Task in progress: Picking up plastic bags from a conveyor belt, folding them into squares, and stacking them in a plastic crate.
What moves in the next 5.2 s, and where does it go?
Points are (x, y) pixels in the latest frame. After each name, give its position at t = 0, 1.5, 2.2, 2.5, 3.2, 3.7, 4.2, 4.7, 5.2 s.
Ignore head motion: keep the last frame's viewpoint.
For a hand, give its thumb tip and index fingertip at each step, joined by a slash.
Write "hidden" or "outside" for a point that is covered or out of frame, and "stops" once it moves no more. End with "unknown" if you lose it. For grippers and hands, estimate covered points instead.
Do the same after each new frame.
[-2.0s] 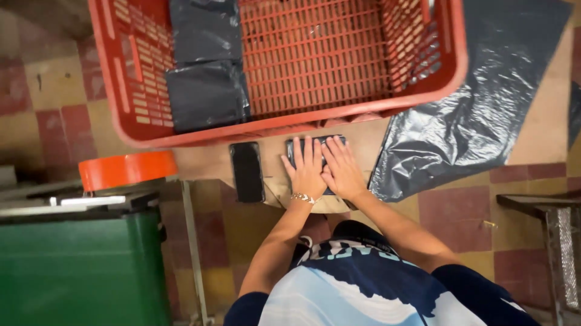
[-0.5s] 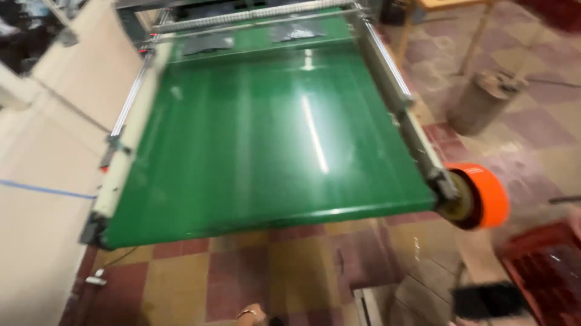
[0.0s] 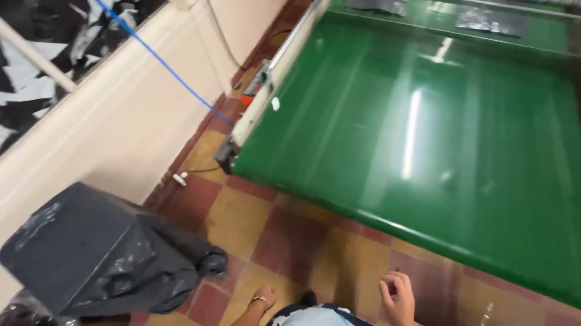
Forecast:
black plastic bag: (377, 5) (377, 5) (377, 5) (316, 119) (320, 105) (322, 114) (330, 123) (321, 121) (322, 117)
left hand: (276, 293)/(276, 298) (331, 187)/(333, 183) (307, 188)/(313, 174) (313, 200)/(319, 176) (271, 153)/(275, 154) (283, 123)/(286, 119) (307, 89)/(304, 76) (282, 93)/(299, 101) (310, 122)/(310, 105)
right hand: (382, 282)/(382, 279) (371, 168)/(375, 162) (351, 171)/(359, 163) (341, 176)/(346, 170) (336, 166)/(328, 163) (352, 145)/(353, 140) (360, 104)/(369, 96) (355, 125)/(355, 114) (325, 121)/(335, 109)

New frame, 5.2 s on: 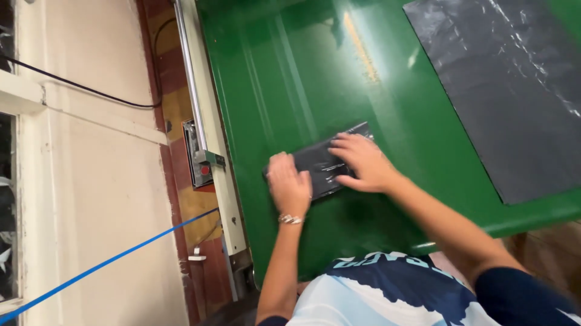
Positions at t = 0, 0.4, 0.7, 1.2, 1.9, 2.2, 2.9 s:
black plastic bag: (320, 165) (318, 166) (331, 171) (352, 180) (350, 178) (350, 180) (353, 175)
left hand: (304, 172)/(290, 154) (315, 203)/(288, 169) (318, 214)/(313, 217) (231, 170)/(232, 173) (227, 170)/(210, 168) (229, 172)/(210, 172) (333, 202)/(321, 183)
right hand: (334, 178)/(331, 151) (338, 153)/(348, 118) (322, 222)/(308, 200) (366, 188)/(355, 187) (366, 187)/(358, 186) stops

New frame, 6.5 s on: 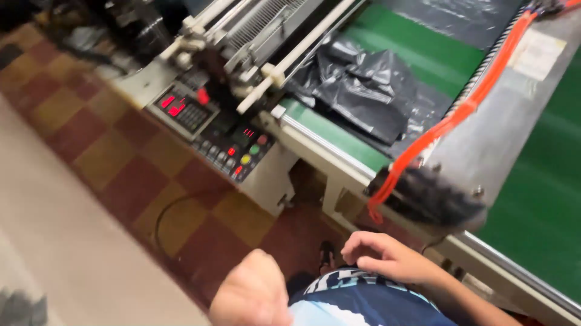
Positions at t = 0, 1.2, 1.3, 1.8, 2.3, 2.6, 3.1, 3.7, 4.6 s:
black plastic bag: (359, 86) (367, 39) (373, 32) (365, 62) (367, 56) (371, 18) (367, 12) (366, 3) outside
left hand: outside/(266, 315) (352, 73)/(356, 63) (359, 81)/(365, 71) (343, 72)/(344, 64) (351, 69)/(352, 61) (364, 50)/(366, 43) (365, 44)/(371, 38) (365, 23)/(371, 16) (372, 27)/(370, 21)
right hand: (355, 260)/(348, 261) (412, 40)/(403, 78) (401, 38)/(406, 65) (405, 89)/(434, 89) (412, 92)/(415, 101) (385, 33)/(408, 9) (388, 16)/(380, 12) (381, 11)/(377, 4) (393, 11)/(387, 4)

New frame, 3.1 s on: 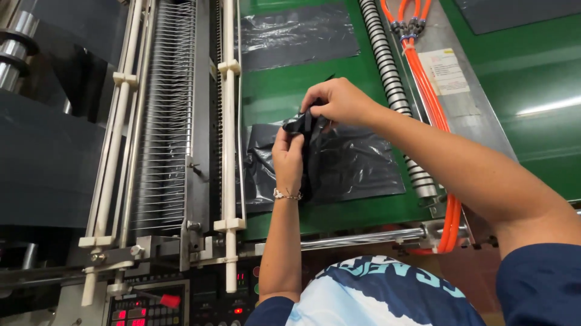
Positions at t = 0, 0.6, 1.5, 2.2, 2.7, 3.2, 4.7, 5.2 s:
black plastic bag: (309, 131) (305, 128) (310, 119) (310, 79) (292, 89) (323, 51) (306, 154) (313, 160)
left hand: (300, 134)/(300, 125) (293, 123)/(289, 111) (308, 128)/(300, 123) (288, 149)/(270, 131) (252, 134)/(250, 125) (200, 117)/(210, 108) (284, 157)/(261, 146) (271, 154)/(243, 151)
right hand: (313, 108)/(302, 109) (304, 109)/(297, 106) (318, 104)/(301, 97) unknown

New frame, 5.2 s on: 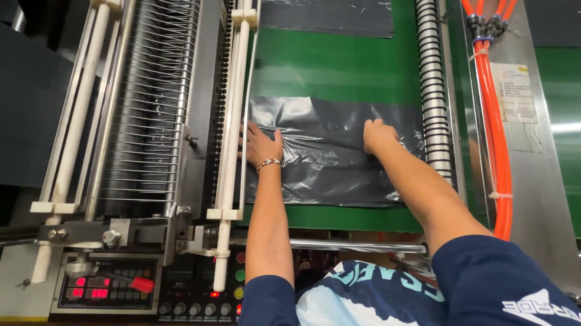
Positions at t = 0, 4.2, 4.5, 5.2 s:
left hand: (279, 133)/(248, 122) (291, 149)/(260, 137) (376, 179)/(372, 148) unknown

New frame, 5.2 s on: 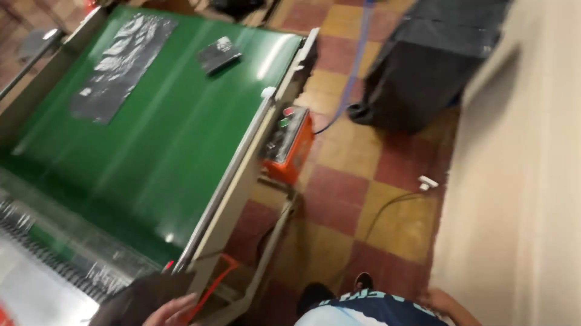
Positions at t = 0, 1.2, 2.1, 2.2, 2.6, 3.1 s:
right hand: (409, 297)/(420, 303) (333, 39)/(333, 42) (243, 0)/(243, 5) outside/(237, 5) (204, 2)/(203, 6) (134, 14)/(129, 11)

